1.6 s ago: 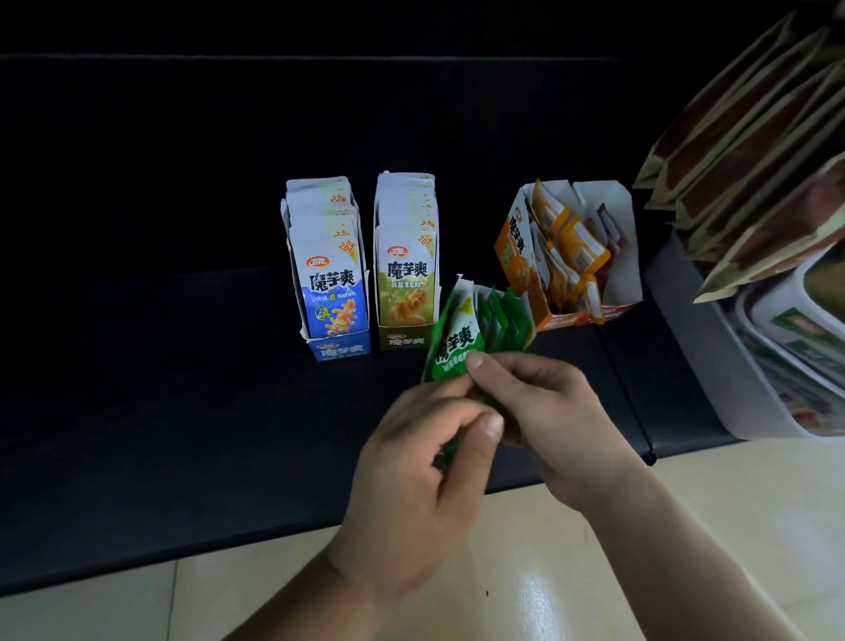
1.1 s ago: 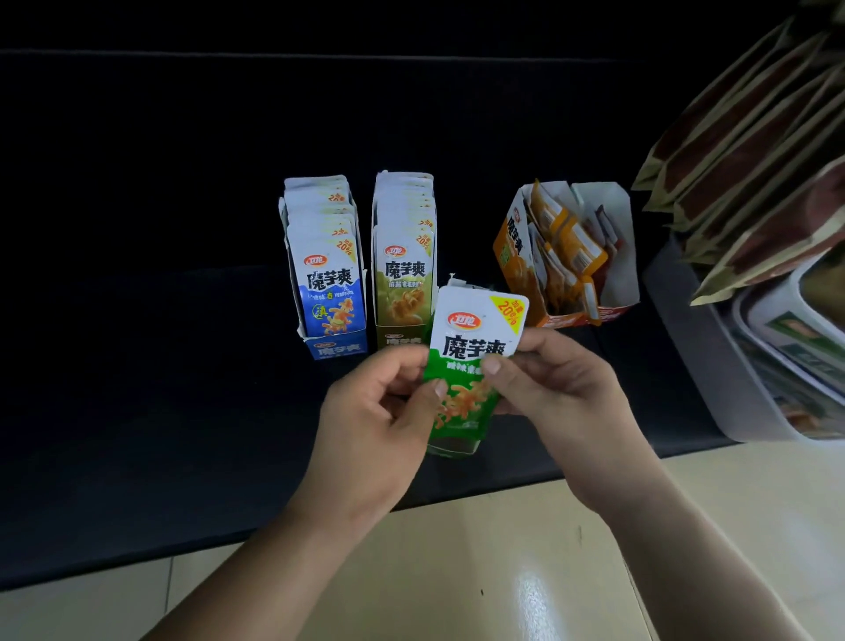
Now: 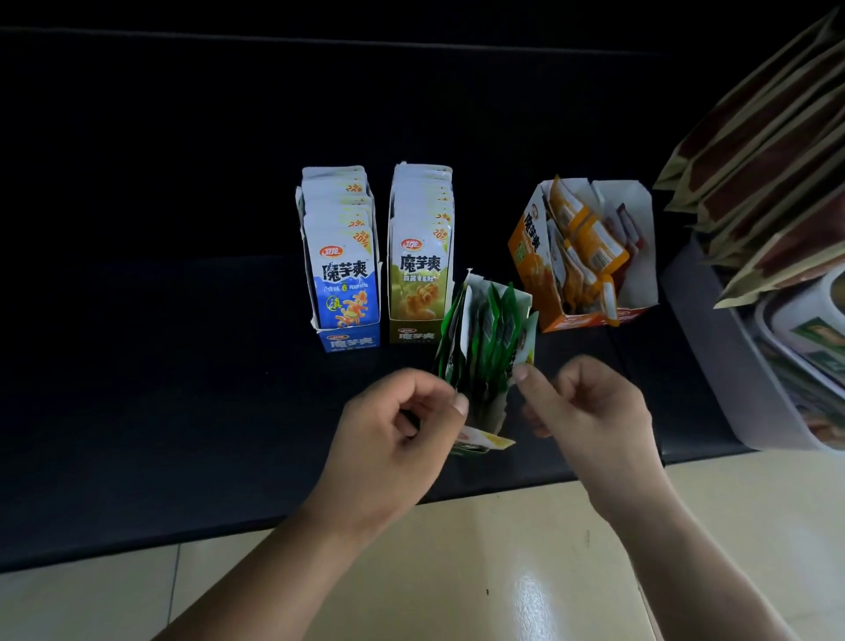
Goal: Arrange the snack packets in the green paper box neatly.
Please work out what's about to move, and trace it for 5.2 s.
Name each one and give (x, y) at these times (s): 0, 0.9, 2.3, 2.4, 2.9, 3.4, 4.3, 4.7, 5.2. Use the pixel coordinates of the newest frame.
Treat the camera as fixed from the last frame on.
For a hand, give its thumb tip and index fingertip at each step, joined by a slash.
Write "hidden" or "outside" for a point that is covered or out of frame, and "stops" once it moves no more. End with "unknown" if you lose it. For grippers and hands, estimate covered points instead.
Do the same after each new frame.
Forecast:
green and white snack packet: hidden hidden (433, 333) (442, 341) (482, 346) (574, 328) hidden hidden hidden
green and white snack packet: hidden hidden hidden hidden hidden hidden (420, 338) (426, 300) (541, 322)
green and white snack packet: hidden hidden hidden hidden hidden hidden hidden (427, 389) (436, 374)
left hand: (459, 400)/(462, 409) (439, 398)/(444, 379) (396, 296)/(405, 310) (393, 292)/(402, 308) (382, 325)/(400, 330) (464, 399)/(442, 397) (391, 290)/(400, 305) (343, 258)/(363, 262) (433, 379)/(413, 352)
right hand: (523, 367)/(554, 406) (533, 354)/(527, 366) (468, 395)/(482, 339) (464, 403)/(482, 333) (534, 353)/(519, 353) (631, 293)/(624, 302) (465, 410)/(462, 432) (496, 359)/(475, 363) (587, 295)/(588, 312)

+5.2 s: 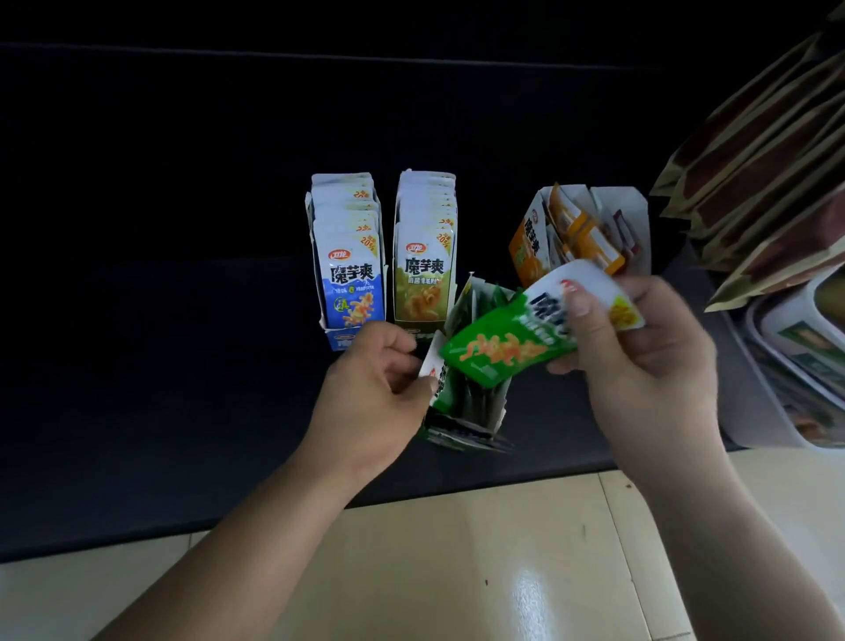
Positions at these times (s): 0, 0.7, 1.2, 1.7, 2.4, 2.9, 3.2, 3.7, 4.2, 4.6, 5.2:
green and white snack packet: (440, 373) (479, 350) (477, 375) (474, 403) hidden hidden hidden hidden hidden hidden hidden
green and white snack packet: hidden hidden hidden hidden (440, 310) (486, 361) (460, 394) hidden hidden hidden hidden
green and white snack packet: hidden hidden hidden hidden hidden hidden hidden (473, 334) (463, 319) (496, 316) (574, 305)
left hand: (437, 378)/(418, 352) (471, 331)/(462, 292) (430, 369)/(456, 345) (462, 377)/(472, 400) (408, 278)/(408, 297) (465, 335)/(472, 345) (433, 346)/(444, 349) (467, 331)/(471, 353) (430, 284)/(446, 293) (471, 292)/(487, 292) (426, 374)/(466, 353)
right hand: (582, 300)/(583, 316) (478, 379)/(479, 340) (501, 382)/(487, 379) (488, 402)/(490, 432) (505, 361)/(508, 330) (497, 352)/(493, 338) (472, 398)/(478, 426) (509, 372)/(507, 340) (491, 370)/(526, 301) (485, 364)/(533, 291) (599, 323)/(584, 313)

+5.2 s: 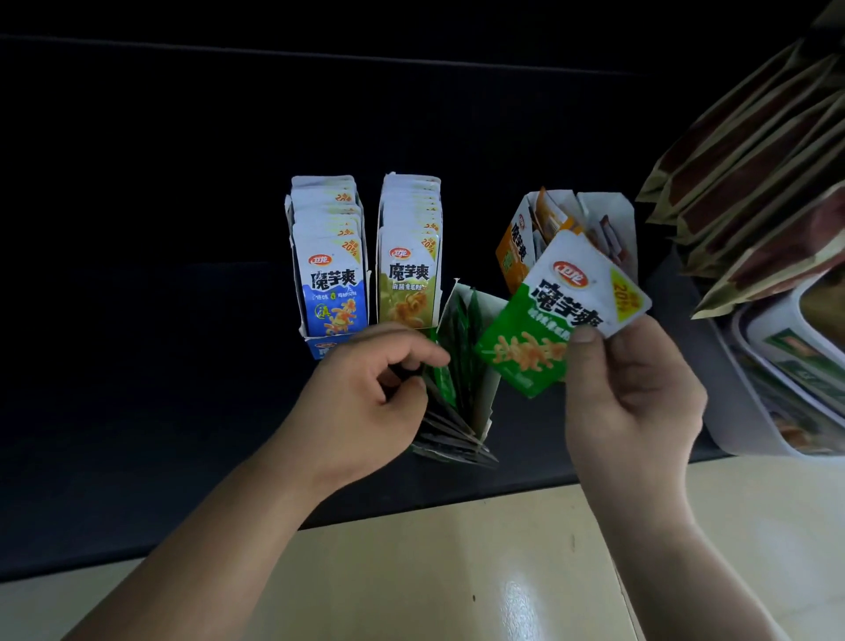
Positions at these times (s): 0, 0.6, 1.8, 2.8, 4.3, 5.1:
green and white snack packet: (560, 315) (528, 348) (549, 331) hidden hidden hidden
green and white snack packet: hidden hidden hidden hidden (447, 350) (469, 383)
left hand: (408, 385)/(449, 363) (400, 432)/(430, 386) (464, 435)/(460, 372) (446, 408)/(451, 419) (414, 333)/(442, 323) (433, 369)/(443, 368)
right hand: (585, 333)/(570, 322) (554, 358)/(544, 331) (575, 345)/(565, 320) (482, 380)/(471, 383) (516, 376)/(523, 336) (490, 398)/(502, 417)

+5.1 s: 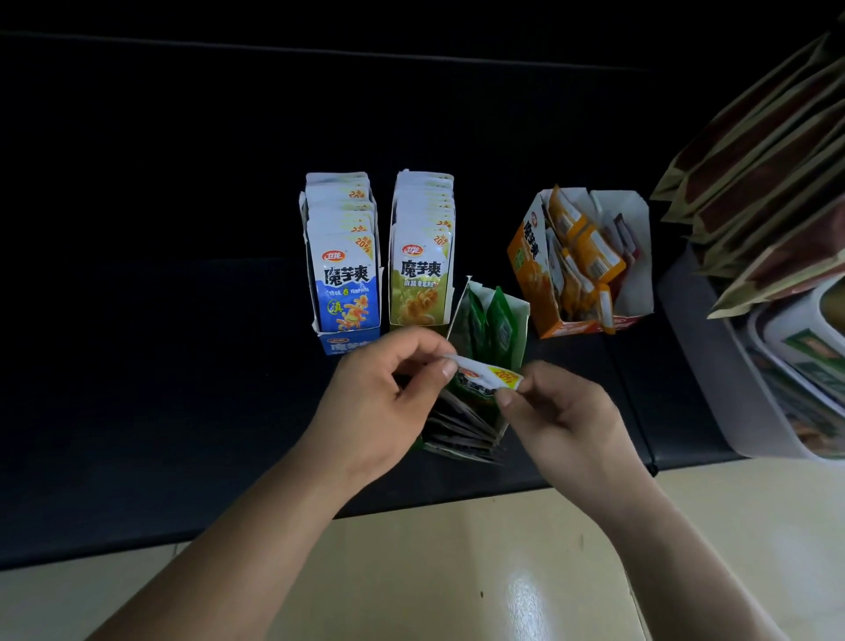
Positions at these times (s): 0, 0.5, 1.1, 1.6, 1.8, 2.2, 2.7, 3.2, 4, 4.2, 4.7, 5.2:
green and white snack packet: (482, 379) (476, 387) (471, 400) hidden hidden hidden hidden hidden hidden hidden hidden hidden
green and white snack packet: hidden hidden hidden hidden (478, 336) (498, 340) (495, 343) (494, 317) (481, 370) (479, 395) hidden hidden
green and white snack packet: hidden hidden hidden hidden hidden hidden hidden hidden (490, 325) (490, 325) (484, 335) (492, 347)
left hand: (446, 365)/(456, 364) (399, 420)/(448, 383) (436, 413)/(453, 410) (446, 389)/(457, 369) (452, 394)/(461, 374) (452, 385)/(457, 367) (468, 308)/(465, 352) (443, 357)/(443, 316) (459, 373)/(470, 345) (458, 378)/(469, 349) (458, 388)/(470, 387) (436, 322)/(459, 314)
right hand: (503, 395)/(514, 414) (490, 400)/(480, 416) (492, 393)/(473, 407) (494, 349)/(502, 346) (466, 342)/(485, 322) (540, 339)/(538, 341) (530, 348)/(529, 340) (538, 327)/(510, 327) (505, 379)/(492, 373) (496, 393)/(484, 393) (487, 324)/(508, 302) (495, 362)/(511, 362)

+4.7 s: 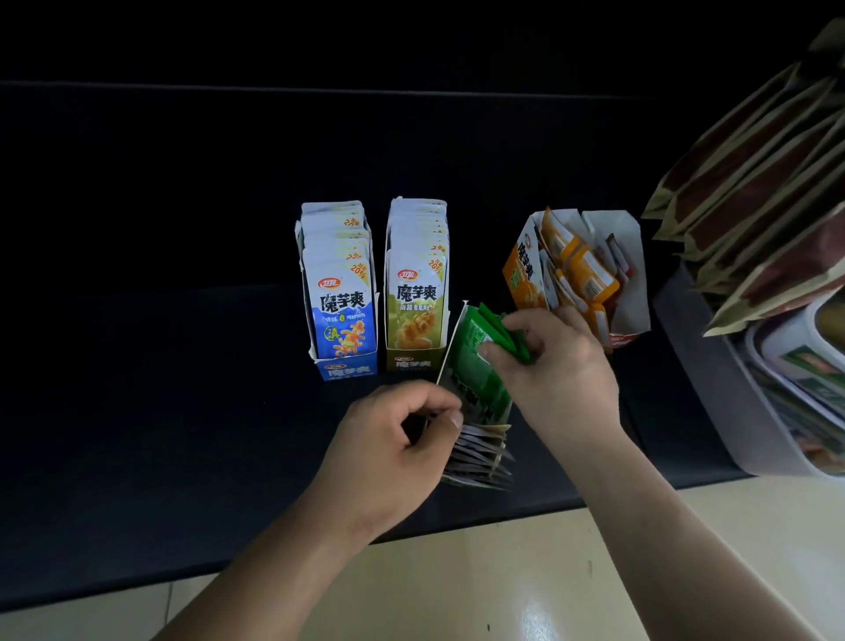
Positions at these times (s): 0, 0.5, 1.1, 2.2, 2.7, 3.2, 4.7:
green and white snack packet: (481, 359) (487, 374) (476, 382) (527, 322) (580, 308) (514, 336) hidden
left hand: (455, 415)/(468, 413) (430, 350)/(454, 340) (435, 371)/(442, 380) (424, 388)/(452, 361) (453, 389)/(471, 334) (429, 387)/(443, 356) (448, 403)/(456, 412)
right hand: (483, 348)/(504, 325) (491, 388)/(507, 387) (515, 357)/(507, 365) (546, 339)/(548, 334) (599, 323)/(611, 327) (526, 357)/(533, 324) (481, 379)/(508, 397)

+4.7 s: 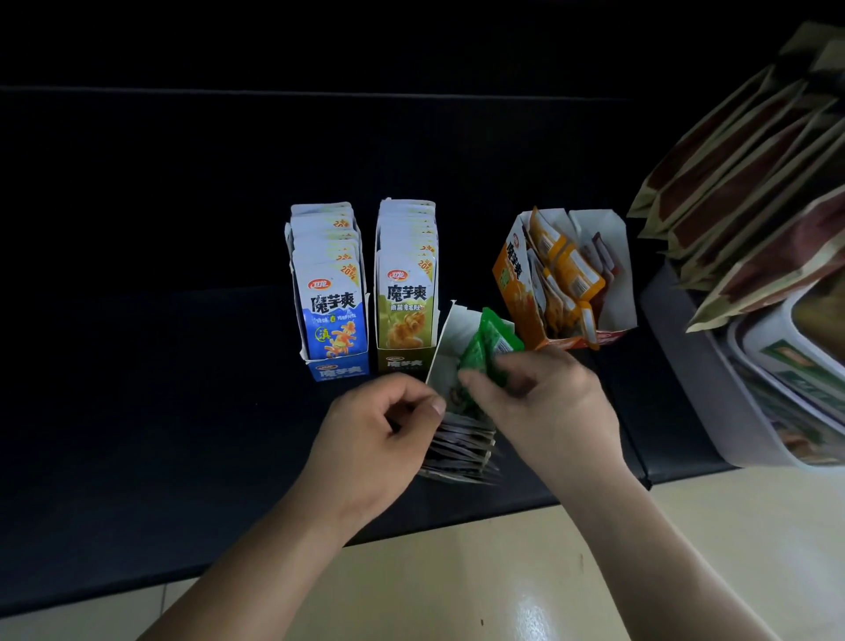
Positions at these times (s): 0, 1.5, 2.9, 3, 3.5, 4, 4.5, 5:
green and white snack packet: hidden hidden (464, 374) (467, 361) (519, 308) (479, 403) hidden hidden
green and white snack packet: hidden hidden hidden hidden hidden (445, 356) (455, 375) (470, 343)
left hand: (437, 401)/(444, 410) (428, 383)/(430, 351) (444, 362)/(449, 359) (437, 379)/(445, 359) (435, 375)/(447, 348) (452, 378)/(459, 398) (443, 406)/(445, 405) (440, 396)/(437, 417)
right hand: (470, 377)/(496, 394) (516, 361)/(521, 359) (515, 413)/(495, 406) (527, 363)/(519, 349) (541, 332)/(550, 328) (512, 396)/(481, 388) (429, 347)/(447, 370) (484, 336)/(497, 352)

